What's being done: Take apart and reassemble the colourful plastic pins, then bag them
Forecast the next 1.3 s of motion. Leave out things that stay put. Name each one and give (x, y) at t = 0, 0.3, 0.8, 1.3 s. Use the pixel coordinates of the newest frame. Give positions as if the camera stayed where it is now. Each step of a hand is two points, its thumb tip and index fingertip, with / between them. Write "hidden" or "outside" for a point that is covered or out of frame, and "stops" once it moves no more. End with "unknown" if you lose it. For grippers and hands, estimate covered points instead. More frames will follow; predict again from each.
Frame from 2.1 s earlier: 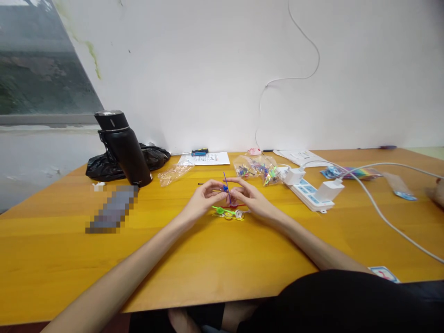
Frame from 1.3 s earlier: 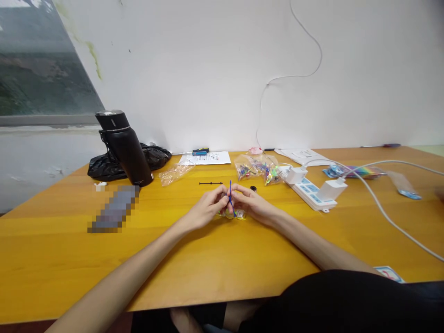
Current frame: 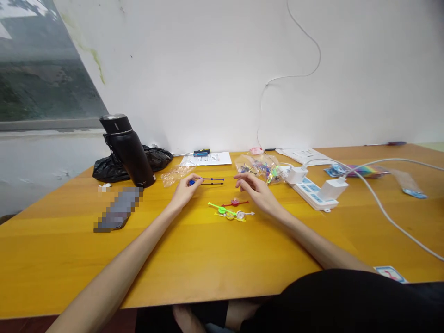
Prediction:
blue round pin head: (191, 182) (191, 186) (211, 183) (228, 195)
left hand: (203, 179)/(203, 182) (200, 184)/(201, 186) (216, 187)/(217, 180) (230, 200)/(229, 187)
right hand: (240, 181)/(235, 179) (236, 186)/(231, 187) (233, 192)/(227, 186) (230, 201)/(224, 193)

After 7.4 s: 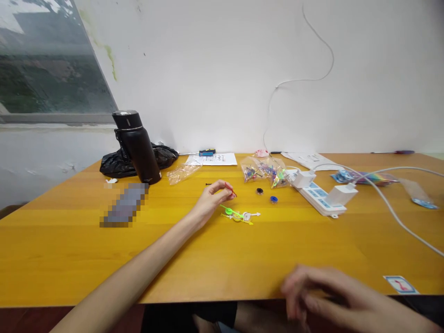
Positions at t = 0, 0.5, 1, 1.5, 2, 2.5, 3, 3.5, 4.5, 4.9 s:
red plastic pin stick: (232, 192) (233, 188) (239, 191) (246, 191) (238, 187) (240, 190) (219, 183) stops
red round pin head: (231, 195) (231, 191) (235, 196) (228, 197) (215, 188) (217, 191) (195, 184) (208, 182) (252, 200) (271, 174)
left hand: (235, 190)/(231, 189) (232, 188)/(231, 187) (239, 193)/(236, 191) (237, 200)/(238, 199) (226, 186)/(225, 192) (232, 192)/(231, 194) (207, 184)/(205, 185) (210, 183)/(213, 178) (243, 209)/(246, 202) (240, 212)/(240, 211)
right hand: (300, 295)/(291, 294) (233, 185)/(226, 183) (237, 193)/(235, 195) (243, 196)/(243, 203) (245, 190)/(240, 190) (251, 190)/(245, 190) (254, 187)/(247, 190) (251, 191)/(244, 190) (244, 204)/(246, 202) (267, 176)/(267, 175)

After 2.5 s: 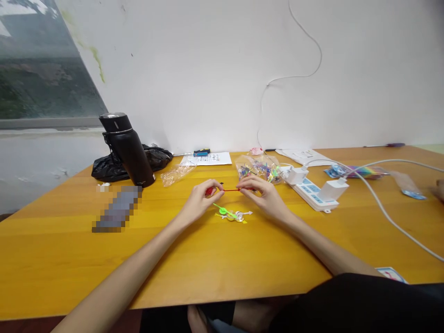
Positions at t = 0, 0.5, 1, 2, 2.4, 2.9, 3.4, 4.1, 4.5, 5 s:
red plastic pin stick: (230, 190) (211, 183) stops
red round pin head: (210, 191) (189, 185) (201, 182) (244, 198) (263, 172) (248, 194) hidden hidden hidden hidden
green plastic pin stick: (228, 212) (228, 212) (228, 212) (228, 212) (228, 212) (227, 211) (228, 198) (235, 195) stops
green round pin head: (223, 211) (223, 211) (223, 211) (223, 211) (223, 211) (220, 211) (226, 205) (234, 195) stops
left hand: (224, 192)/(223, 194) (200, 184)/(199, 185) (203, 183)/(206, 178) (235, 208)/(239, 201) (232, 211)/(233, 210) (233, 216)/(234, 211) (228, 198)/(227, 203) (236, 200)/(232, 203) (234, 198)/(237, 193) (234, 199)/(233, 194)
right hand: (243, 189)/(237, 189) (246, 186)/(240, 188) (243, 190)/(237, 189) (236, 203)/(238, 201) (259, 174)/(259, 173) (246, 196)/(243, 192) (247, 187)/(242, 188) (235, 204)/(232, 196) (237, 197)/(230, 188) (239, 196)/(229, 187)

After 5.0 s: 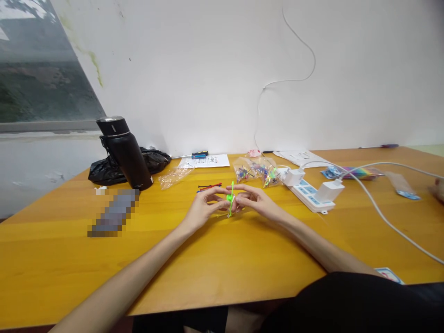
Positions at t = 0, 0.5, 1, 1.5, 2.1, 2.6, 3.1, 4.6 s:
green plastic pin stick: (231, 199) (237, 197) (237, 205) (227, 193) (209, 186) stops
green round pin head: (230, 198) (231, 197) (230, 205) (212, 195) (187, 187) (186, 184) (232, 202) (261, 190)
white plastic pin stick: (239, 213) (239, 213) (239, 213) (239, 213) (239, 213) (239, 213) hidden (226, 208)
white round pin head: (237, 216) (237, 216) (237, 216) (237, 216) (237, 216) (237, 216) hidden (228, 209)
left hand: (231, 202)/(231, 196) (233, 201)/(231, 195) (237, 213)/(233, 208) (222, 193)/(221, 195) (198, 185)/(197, 187) (192, 183)/(193, 181) (231, 204)/(236, 188) (227, 209)/(230, 209)
right hand: (236, 199)/(226, 190) (236, 198)/(227, 192) (235, 202)/(234, 206) (237, 195)/(232, 193) (239, 193)/(233, 191) (234, 203)/(230, 204) (235, 211)/(227, 198) (254, 185)/(252, 182)

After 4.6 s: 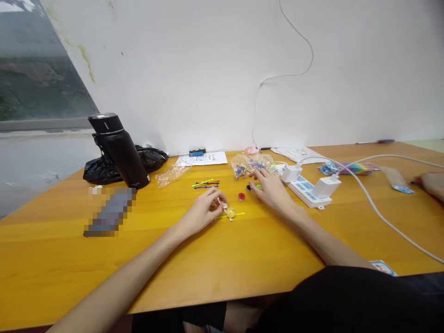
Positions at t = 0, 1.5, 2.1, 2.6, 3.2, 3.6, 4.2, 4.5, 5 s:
white plastic pin stick: (223, 205) (219, 183) (231, 195) (229, 202) (232, 182) (227, 191) (209, 175) (206, 182) (204, 185)
white round pin head: (225, 206) (217, 184) (228, 200) (222, 198) (215, 196) (209, 194) (186, 182) (194, 185) (209, 192)
left hand: (224, 206)/(227, 206) (215, 183)/(218, 185) (233, 200)/(230, 203) (236, 211)/(228, 211) (220, 196)/(220, 195) (223, 193)/(220, 196) (199, 179)/(199, 181) (194, 184)/(195, 186) (195, 184)/(199, 180)
right hand: (252, 181)/(250, 178) (233, 197)/(229, 198) (231, 201)/(226, 199) (234, 201)/(232, 208) (239, 185)/(235, 186) (234, 191)/(233, 191) (234, 193)/(232, 197) (233, 198)/(230, 203) (233, 195)/(228, 197)

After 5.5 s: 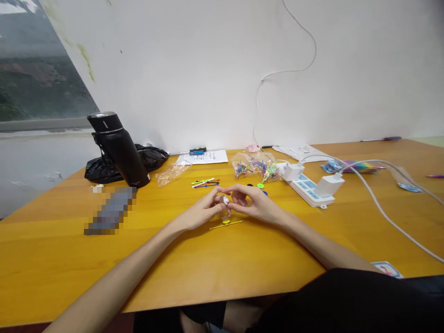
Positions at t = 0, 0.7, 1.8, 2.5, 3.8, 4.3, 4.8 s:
white round pin head: (225, 200) hidden (242, 187) hidden (241, 186) (241, 186) hidden
yellow plastic pin stick: (226, 225) (226, 225) (231, 223) (229, 196) (229, 193) (227, 199) (228, 193)
yellow round pin head: (226, 221) (226, 221) (226, 219) (227, 196) (229, 197) (225, 200) (215, 200)
left hand: (227, 204)/(232, 197) (229, 207)/(232, 205) (232, 225)/(235, 220) (230, 198)/(226, 199) (228, 193)/(228, 192) (235, 205)/(227, 199) (223, 203)/(222, 208)
right hand: (229, 205)/(222, 194) (265, 165)/(266, 181) (244, 188)/(243, 187) (234, 197)/(227, 194) (234, 201)/(224, 190) (230, 202)/(226, 201) (232, 199)/(229, 203)

